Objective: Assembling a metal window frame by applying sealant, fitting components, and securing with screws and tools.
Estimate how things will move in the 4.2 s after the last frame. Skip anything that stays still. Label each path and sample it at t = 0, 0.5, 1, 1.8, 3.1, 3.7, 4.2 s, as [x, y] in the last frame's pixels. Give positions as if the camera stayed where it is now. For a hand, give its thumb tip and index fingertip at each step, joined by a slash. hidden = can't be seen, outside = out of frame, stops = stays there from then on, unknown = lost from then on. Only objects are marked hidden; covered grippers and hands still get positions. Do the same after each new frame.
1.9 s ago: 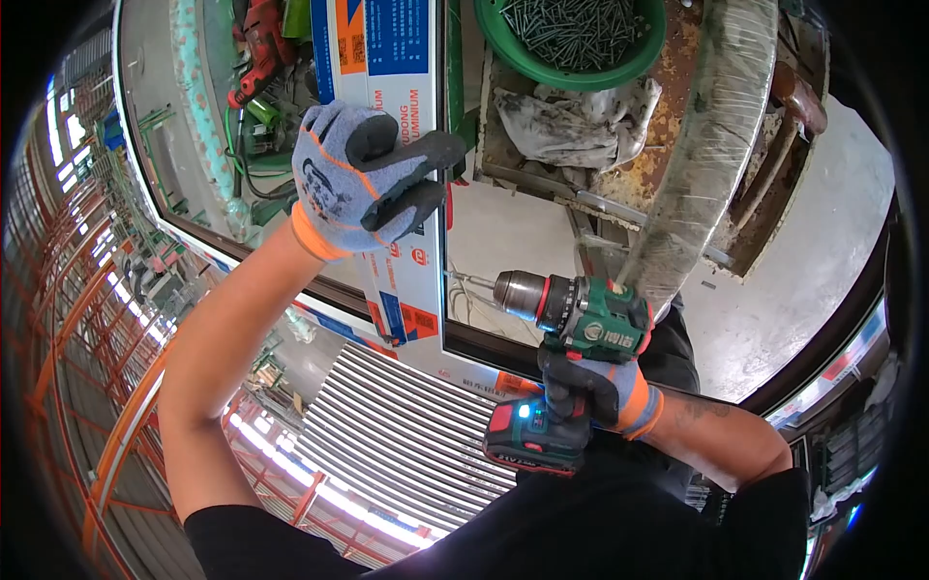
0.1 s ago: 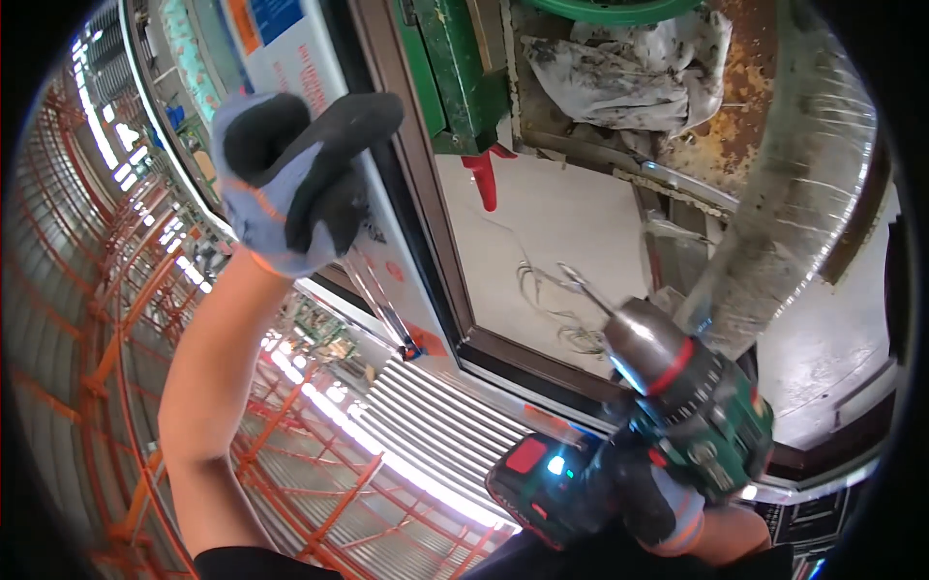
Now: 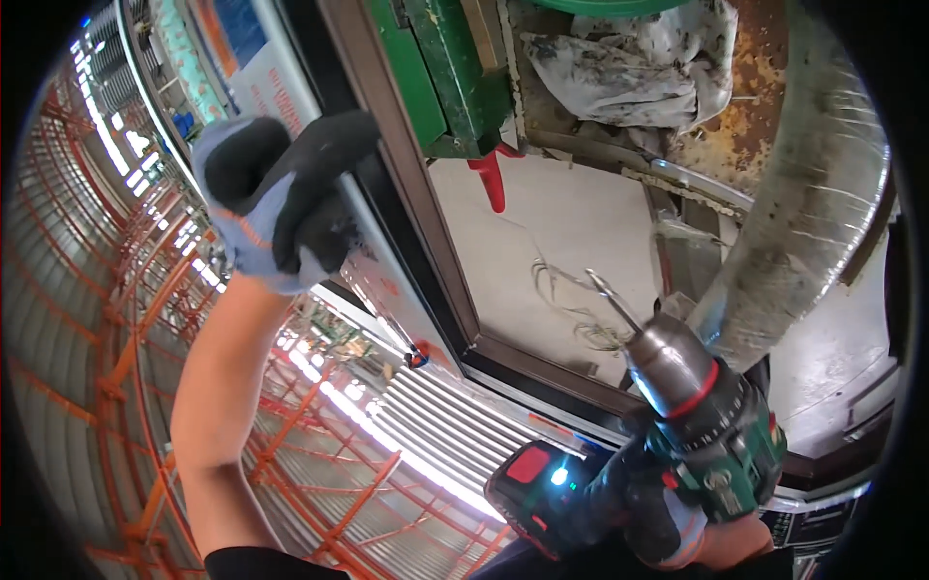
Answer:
green cordless drill: [714, 432] [686, 444] [669, 437] [676, 422] [744, 553] outside hidden
left hand: [345, 208]/[355, 134] [308, 225]/[298, 190] [265, 249]/[274, 213] [360, 185]/[383, 120] [528, 395]/[520, 383] [612, 560]/[632, 526] outside
right hand: [603, 426]/[582, 389] [592, 405]/[569, 372] [604, 391]/[579, 358] [611, 471]/[603, 418] [712, 546]/[722, 540] outside unknown

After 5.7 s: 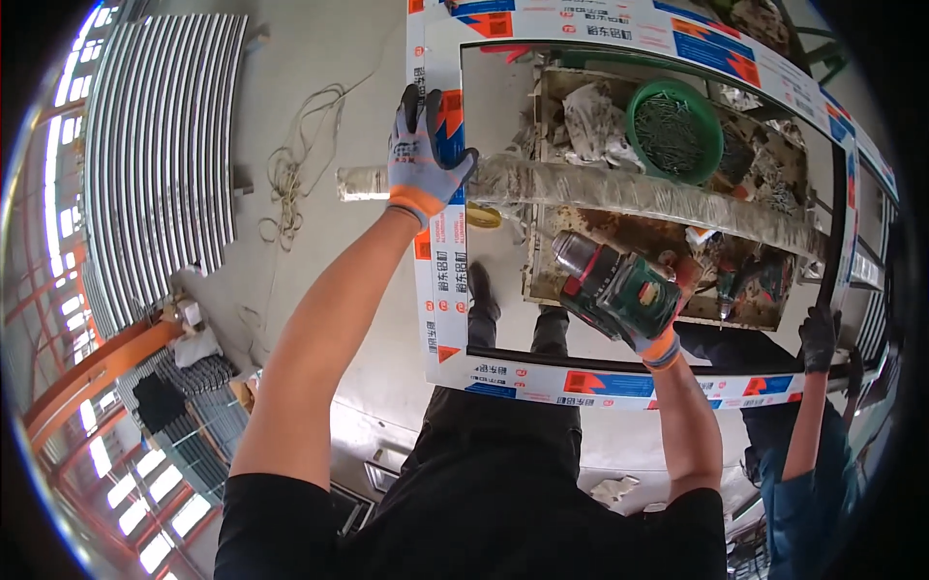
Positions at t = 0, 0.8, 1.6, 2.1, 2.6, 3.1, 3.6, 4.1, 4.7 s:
green cordless drill: [621, 284] [595, 280] [589, 269] [662, 254] [619, 265] [686, 269] [690, 266] [691, 259] [687, 260]
left hand: [470, 154]/[436, 91] [464, 156]/[433, 95] [458, 154]/[435, 98] [455, 144]/[442, 99] [498, 190]/[514, 169] [621, 125]/[611, 111] [647, 145]/[652, 119] [639, 120]/[641, 103] [635, 130]/[634, 119]
right hand: [604, 305]/[604, 277] [581, 305]/[580, 284] [581, 296]/[574, 274] [650, 285]/[652, 251] [629, 286]/[616, 258] [675, 279]/[682, 247] [675, 271]/[685, 244] [682, 267]/[685, 235] [668, 270]/[677, 240]

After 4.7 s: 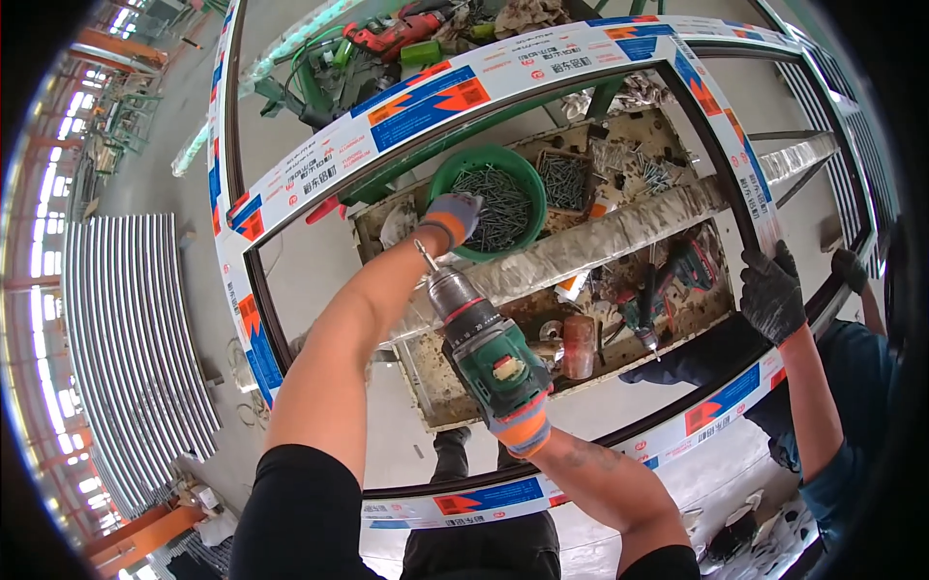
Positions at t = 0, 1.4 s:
green cordless drill: [488, 352] [451, 386]
small bunch of screws: [478, 206] [331, 358]
left hand: [460, 220]/[458, 209] [309, 355]/[324, 347]
right hand: [468, 375]/[459, 341] [444, 416]/[424, 405]

